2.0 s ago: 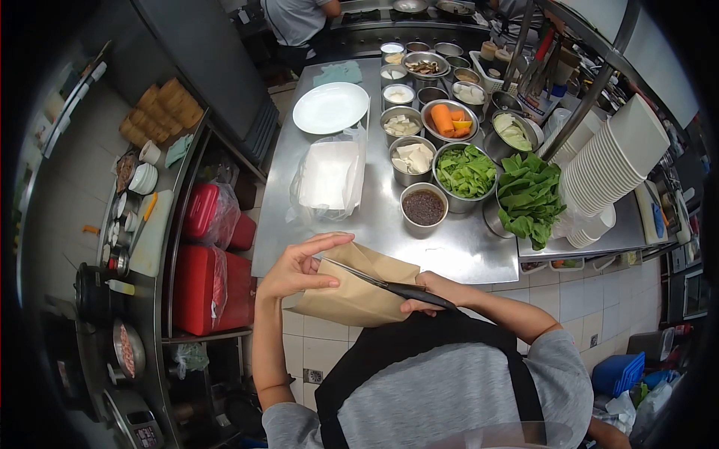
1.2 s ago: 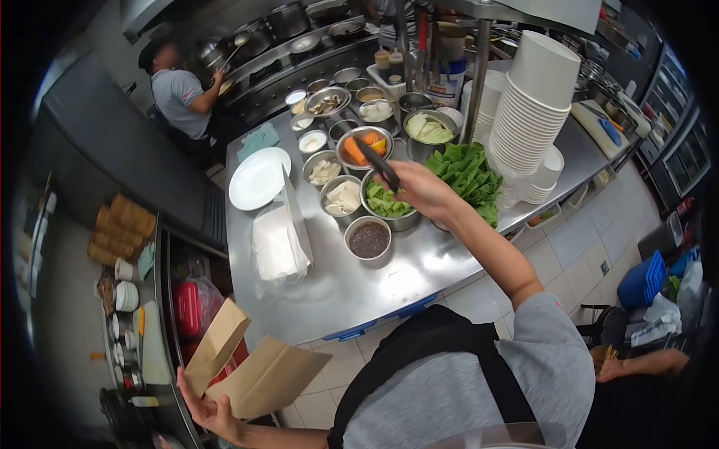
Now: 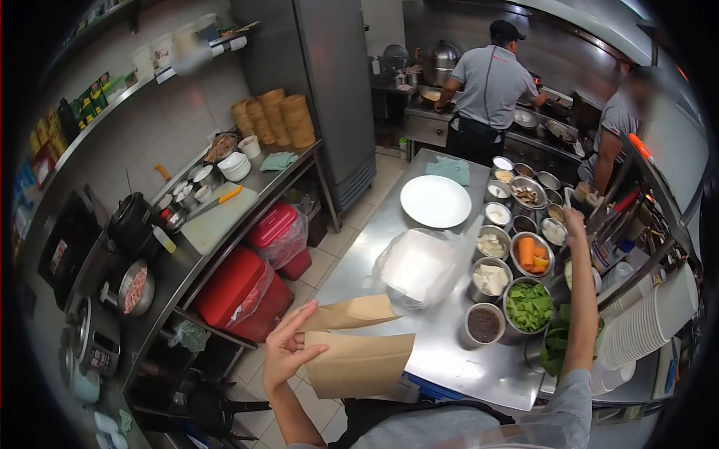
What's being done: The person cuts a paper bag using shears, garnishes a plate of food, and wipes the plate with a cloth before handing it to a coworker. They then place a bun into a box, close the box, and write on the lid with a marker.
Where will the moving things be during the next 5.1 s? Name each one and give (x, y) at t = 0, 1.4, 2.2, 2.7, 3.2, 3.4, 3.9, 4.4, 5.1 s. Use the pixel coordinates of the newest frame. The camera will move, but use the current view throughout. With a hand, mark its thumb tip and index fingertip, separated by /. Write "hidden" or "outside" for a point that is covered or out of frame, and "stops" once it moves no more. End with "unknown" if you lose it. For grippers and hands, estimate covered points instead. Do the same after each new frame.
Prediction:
brown paper bag: (357, 364) (251, 240) (249, 224) (226, 245) outside outside hidden hidden hidden
brown paper strip: (351, 313) (308, 229) hidden hidden hidden hidden hidden hidden hidden
left hand: (325, 347)/(312, 305) (239, 246)/(246, 239) (238, 223)/(239, 221) (220, 267)/(223, 261) outside outside unknown
right hand: (564, 206)/(562, 207) (308, 235)/(309, 233) (299, 246)/(298, 248) (207, 266)/(226, 259) (190, 447)/outside outside unknown

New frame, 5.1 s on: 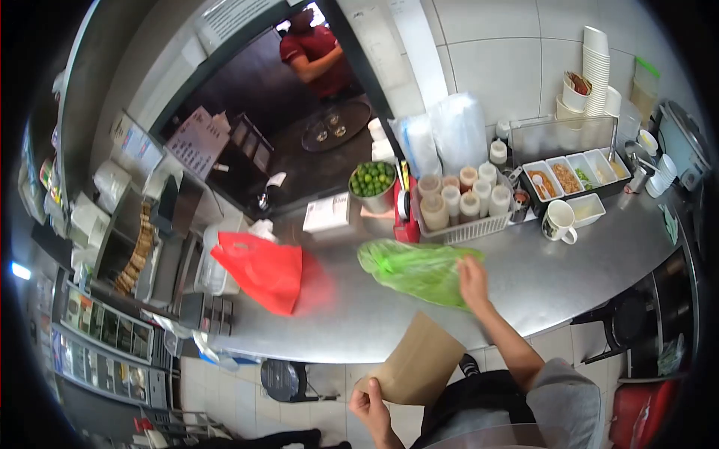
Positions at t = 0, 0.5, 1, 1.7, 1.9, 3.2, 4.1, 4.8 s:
brown paper bag: (419, 361) (357, 326) (330, 292) (298, 303) (304, 305) (272, 421) (275, 428) (354, 277)
green plastic bag of lettuce: (421, 271) (490, 259) (477, 269) stops
left hand: (371, 380)/(377, 378) (313, 317)/(325, 318) (316, 291)/(323, 284) (317, 316)/(303, 292) (323, 315)/(308, 292) (292, 412)/(266, 412) (296, 426)/(275, 429) (353, 313)/(350, 299)
right hand: (459, 266)/(463, 268) (532, 251)/(531, 259) (329, 311)/(331, 277) (311, 323)/(310, 286) (319, 333)/(314, 288) (288, 395)/(283, 398) (291, 417)/(291, 416) (398, 252)/(399, 244)

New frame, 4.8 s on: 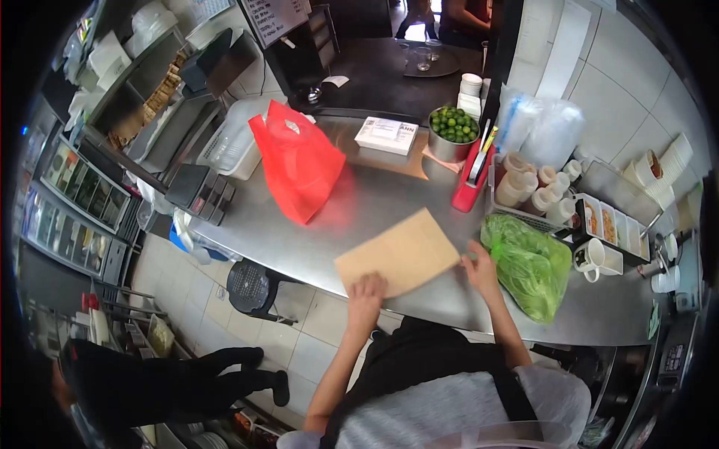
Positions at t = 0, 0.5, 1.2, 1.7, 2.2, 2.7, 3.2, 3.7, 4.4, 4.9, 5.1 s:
brown paper bag: (398, 255) (430, 236) hidden hidden hidden hidden hidden hidden hidden hidden hidden
left hand: (377, 296)/(380, 279) (461, 300)/(454, 293) (442, 418)/(430, 410) outside outside outside unknown
right hand: (463, 255)/(467, 245) (431, 240)/(424, 216) (403, 447)/outside outside outside unknown

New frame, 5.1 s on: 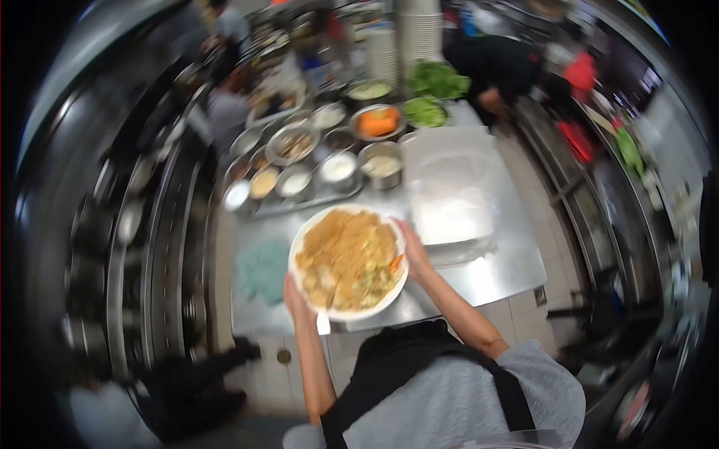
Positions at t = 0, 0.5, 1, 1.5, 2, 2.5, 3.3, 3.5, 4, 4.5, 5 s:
white oval plate: (349, 262) (377, 252) (389, 255) (396, 251) (418, 242) (498, 208) stops
left hand: (289, 275)/(299, 267) (305, 232)/(324, 227) (338, 210)/(356, 215) (353, 203)/(371, 209) (409, 185)/(424, 193) (489, 147)/(500, 164) (570, 112)/(586, 111) (572, 107)/(583, 107) (572, 110)/(585, 109) stops
right hand: (404, 222)/(387, 219) (452, 240)/(438, 228) (455, 278)/(450, 260) (451, 285)/(450, 266) (434, 297)/(450, 277) (525, 271)/(537, 256) (586, 138)/(590, 142) (591, 136)/(593, 139) (584, 131)/(583, 136) stops

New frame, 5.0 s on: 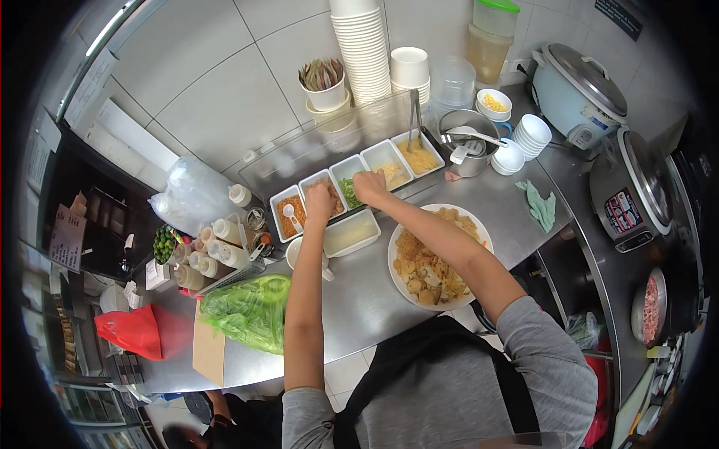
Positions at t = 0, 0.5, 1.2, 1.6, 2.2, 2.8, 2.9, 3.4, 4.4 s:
small white plastic spoon: hidden (350, 183) (471, 235) (462, 242) (365, 185) (380, 191) (380, 191) hidden hidden
left hand: (331, 198)/(329, 190) (315, 183)/(313, 178) (438, 244)/(440, 235) (428, 249)/(427, 247) (431, 262)/(425, 262) (311, 344)/(326, 320) (305, 346)/(314, 321) (399, 289)/(409, 281) (384, 283)/(386, 270)
right hand: (360, 187)/(360, 188) (359, 180)/(360, 181) (479, 238)/(479, 237) (470, 249)/(470, 246) (369, 180)/(370, 180) (377, 332)/(371, 338) (429, 311)/(417, 315) (487, 204)/(469, 211) (482, 241)/(477, 233)

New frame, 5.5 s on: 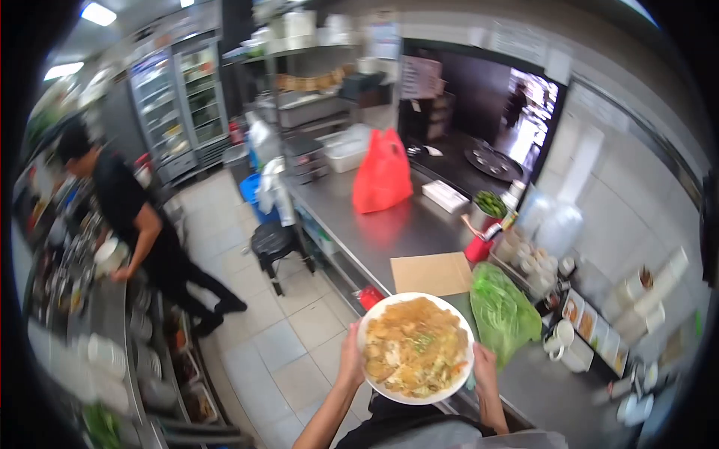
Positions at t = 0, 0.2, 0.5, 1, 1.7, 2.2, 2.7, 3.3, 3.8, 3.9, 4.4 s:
white oval plate: (416, 348) (405, 307) (402, 238) (426, 219) (402, 197) (403, 205) (404, 214) (403, 215) (399, 204) stops
light green cloth: (471, 379) (455, 335) (443, 261) (434, 238) (424, 216) (431, 200) (442, 206) (438, 227) (416, 231) (408, 232) (370, 222)
left hand: (354, 323)/(373, 318) (349, 282)/(365, 281) (362, 215)/(375, 218) (401, 198)/(406, 200) (382, 182)/(390, 186) (388, 191)/(395, 191) (395, 195)/(402, 198) (416, 197)/(411, 197) (377, 198)/(377, 201) (372, 202)/(374, 205) (368, 225)/(373, 224)
right hand: (477, 345)/(467, 348) (460, 308)/(450, 313) (453, 246)/(443, 252) (467, 230)/(460, 239) (434, 210)/(431, 221) (432, 201)/(434, 200) (437, 204)/(439, 206) (436, 223)/(437, 226) (423, 230)/(420, 233) (418, 230)/(415, 233) (376, 219)/(371, 221)

